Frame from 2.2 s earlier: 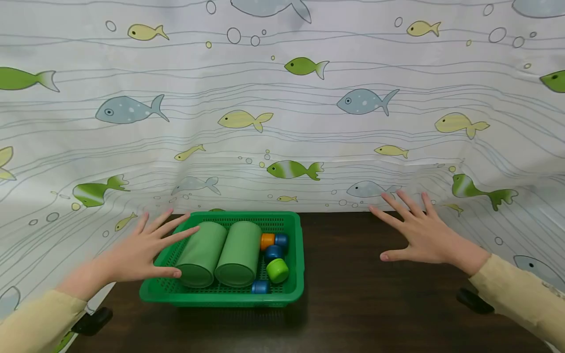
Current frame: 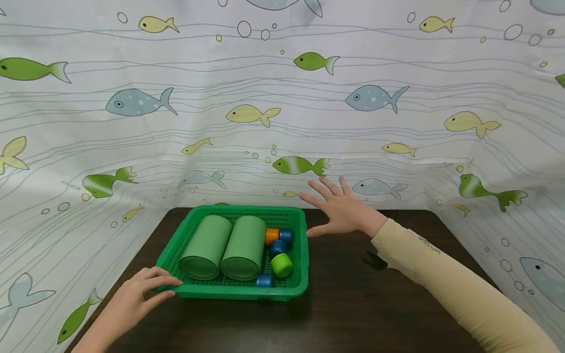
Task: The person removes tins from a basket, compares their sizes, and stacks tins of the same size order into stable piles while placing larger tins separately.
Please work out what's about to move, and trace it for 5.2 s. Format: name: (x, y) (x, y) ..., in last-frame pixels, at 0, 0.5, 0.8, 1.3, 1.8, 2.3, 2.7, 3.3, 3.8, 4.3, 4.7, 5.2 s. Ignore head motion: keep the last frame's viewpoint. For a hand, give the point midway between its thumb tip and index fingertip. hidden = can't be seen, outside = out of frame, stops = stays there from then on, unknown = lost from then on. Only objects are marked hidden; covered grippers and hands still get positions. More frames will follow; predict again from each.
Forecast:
small orange tin: (272, 236) (272, 236) (272, 236) (272, 236) (272, 236) (272, 236) (270, 237) (269, 240) (269, 240) (269, 234) (271, 228) (287, 218)
right hand: (300, 214) (280, 214) (268, 215) (256, 217) (257, 225) (261, 231) (261, 239) (263, 242) (262, 240) (261, 235) (264, 229) (282, 215)

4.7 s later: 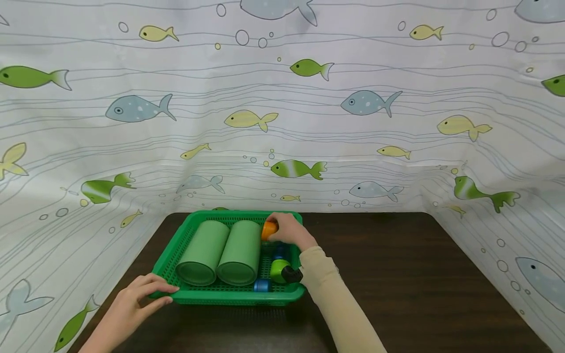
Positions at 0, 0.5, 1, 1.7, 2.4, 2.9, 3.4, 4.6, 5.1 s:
small orange tin: (269, 230) (284, 220) (311, 229) (325, 250) (327, 266) stops
right hand: (262, 232) (279, 218) (305, 229) (320, 251) (322, 268) (322, 271) (322, 271) (323, 256) (310, 235)

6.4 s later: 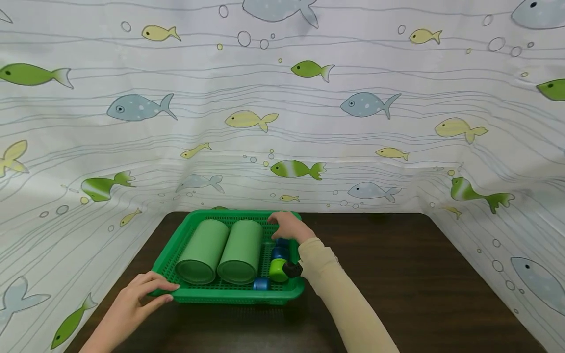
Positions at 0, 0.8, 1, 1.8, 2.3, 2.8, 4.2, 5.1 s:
small blue tin: (282, 242) (281, 239) (281, 239) (274, 240) (274, 235) (275, 227) (321, 233) (326, 256)
right hand: (263, 232) (273, 237) (273, 238) (268, 242) (267, 238) (269, 226) (317, 235) (323, 257)

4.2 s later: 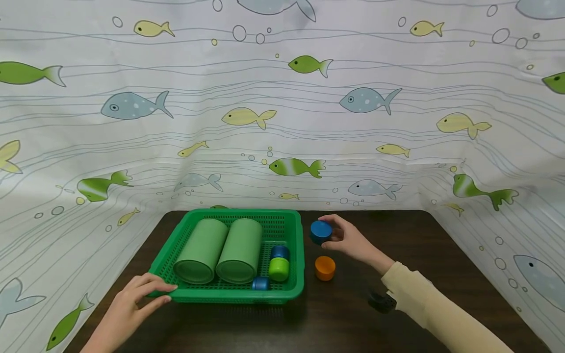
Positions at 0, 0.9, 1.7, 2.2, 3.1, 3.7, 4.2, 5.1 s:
small blue tin: (320, 232) (325, 255) (326, 259) stops
right hand: (316, 234) (322, 257) (322, 262) (322, 262) (322, 262) (319, 254) (301, 229) (267, 243)

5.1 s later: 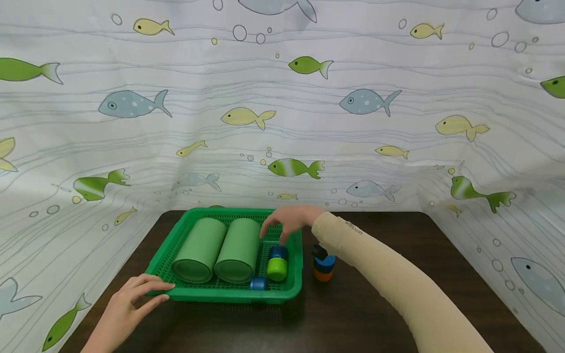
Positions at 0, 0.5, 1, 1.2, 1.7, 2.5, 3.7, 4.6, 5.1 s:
small blue tin: (278, 252) (278, 252) (275, 253) (275, 253) (273, 251) (269, 245) (305, 232) (323, 242) (325, 247)
right hand: (265, 243) (265, 249) (268, 257) (269, 259) (266, 257) (260, 246) (295, 235) (312, 245) (316, 248)

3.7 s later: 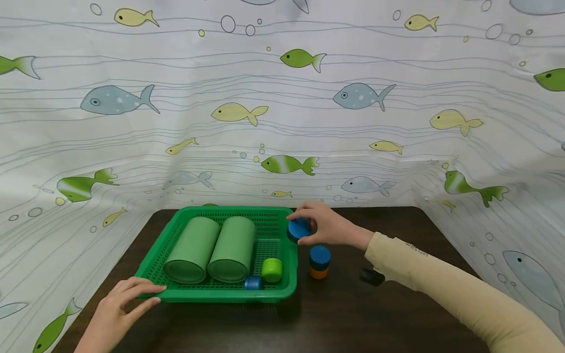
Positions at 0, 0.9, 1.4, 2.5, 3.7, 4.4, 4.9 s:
small blue tin: (298, 230) (317, 240) (319, 246) (321, 248) stops
right hand: (289, 234) (307, 243) (310, 247) (313, 252) (305, 249) (282, 250) (264, 258)

